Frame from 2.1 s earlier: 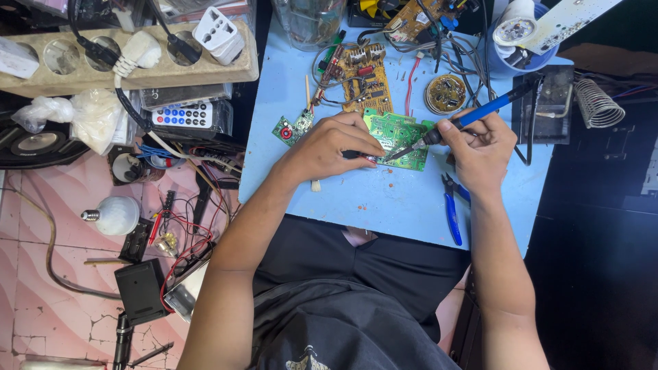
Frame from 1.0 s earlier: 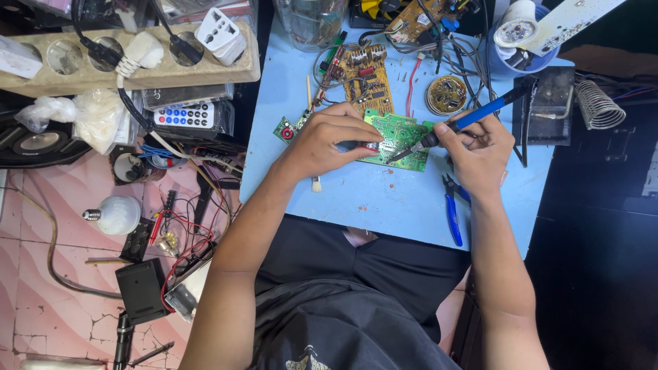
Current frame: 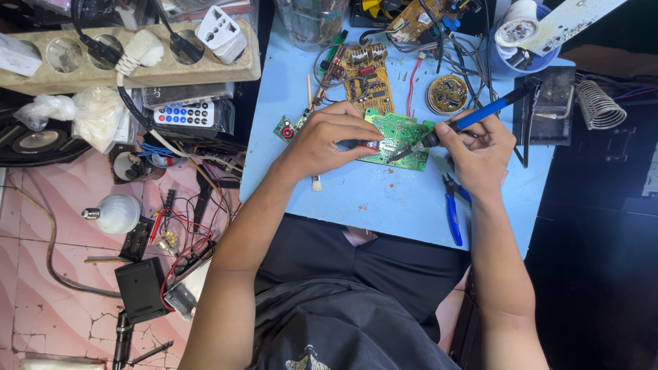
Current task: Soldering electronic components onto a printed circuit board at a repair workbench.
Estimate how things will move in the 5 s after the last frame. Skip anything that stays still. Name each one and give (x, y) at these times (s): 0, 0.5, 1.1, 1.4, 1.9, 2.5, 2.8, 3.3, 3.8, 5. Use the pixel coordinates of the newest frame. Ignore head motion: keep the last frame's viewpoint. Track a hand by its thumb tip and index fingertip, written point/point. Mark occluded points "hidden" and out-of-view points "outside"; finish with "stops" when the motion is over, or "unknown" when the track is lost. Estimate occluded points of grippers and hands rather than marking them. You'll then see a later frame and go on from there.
blue soldering iron: (468, 120) (470, 122) (475, 121) (485, 117) (490, 118) (482, 122) stops
red solder wire spool: (371, 145) (371, 145) (372, 146) (374, 142) (373, 128) stops
left hand: (378, 150)/(381, 141) (377, 149)/(382, 140) (378, 151)/(382, 141) (378, 147)/(387, 137) (377, 139)/(378, 119) (375, 130)/(377, 113) stops
right hand: (442, 125)/(454, 119) (442, 125)/(455, 119) (449, 123)/(461, 117) (465, 114)/(474, 111) (473, 109)/(483, 114) (465, 116)/(478, 113) stops

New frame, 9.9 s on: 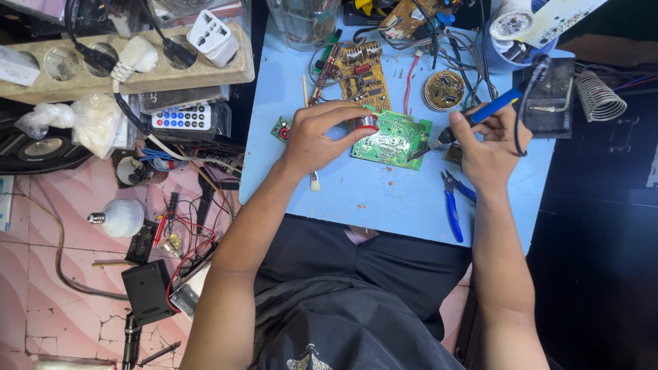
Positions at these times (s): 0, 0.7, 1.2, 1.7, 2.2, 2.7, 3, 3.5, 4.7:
red solder wire spool: (367, 122) (366, 122) (367, 122) (366, 122) (367, 122) (366, 122) (365, 122) (358, 116) (345, 106)
left hand: (372, 129)/(371, 114) (372, 128)/(371, 114) (372, 128)/(371, 113) (371, 128)/(370, 114) (371, 129)/(371, 112) (372, 129)/(371, 114) (370, 128)/(371, 111) (358, 115)/(364, 100) (346, 110)/(344, 95)
right hand: (458, 111)/(473, 108) (453, 113)/(471, 109) (455, 113)/(472, 110) (454, 113)/(471, 110) (455, 113)/(471, 110) (453, 117)/(470, 112) (458, 116)/(472, 110) (471, 108)/(479, 106) (464, 110)/(470, 95)

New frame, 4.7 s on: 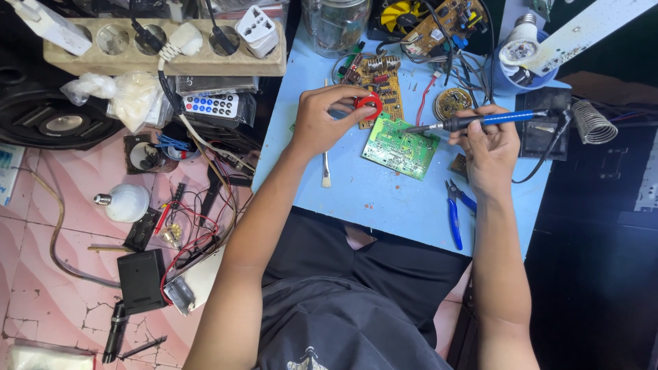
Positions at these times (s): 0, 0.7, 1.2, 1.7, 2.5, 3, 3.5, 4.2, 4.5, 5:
red solder wire spool: (368, 106) (372, 114) (386, 120) (389, 121) (392, 125) (394, 128) (390, 114) (394, 120) stops
left hand: (369, 110)/(369, 96) (376, 113)/(377, 103) (379, 117)/(388, 113) (382, 124)/(396, 108) (391, 121)/(401, 115) (393, 125)/(403, 121) (388, 119)/(396, 114) (393, 121)/(405, 117) stops

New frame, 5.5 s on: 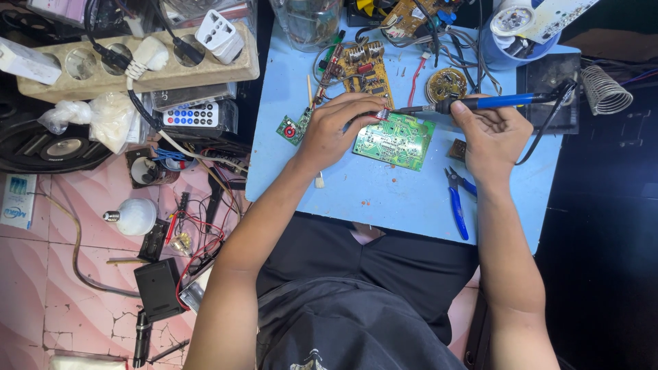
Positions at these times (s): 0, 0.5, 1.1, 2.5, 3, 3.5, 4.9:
blue soldering iron: (478, 103) (478, 103) (478, 103) (502, 98) stops
red solder wire spool: (378, 114) (378, 115) (378, 114) (330, 112) stops
right hand: (456, 102)/(467, 97) (456, 102)/(465, 97) (456, 104)/(465, 99) (477, 94)/(487, 92) (483, 87)/(492, 86) stops

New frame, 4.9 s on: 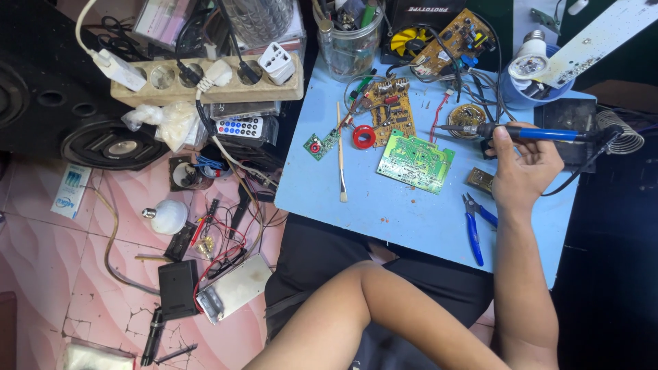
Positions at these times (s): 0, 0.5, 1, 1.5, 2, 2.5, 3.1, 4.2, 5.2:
blue soldering iron: (519, 134) (517, 136) (519, 134) (514, 136) (515, 137) (506, 137) (493, 139) stops
red solder wire spool: (363, 137) (363, 137) (363, 137) (365, 140) (370, 138) (398, 121) (401, 129) stops
right hand: (500, 127)/(508, 126) (498, 128)/(507, 127) (501, 129)/(511, 127) (494, 130)/(504, 127) (495, 130)/(504, 128) (485, 135)/(495, 129) (475, 136)/(485, 132) stops

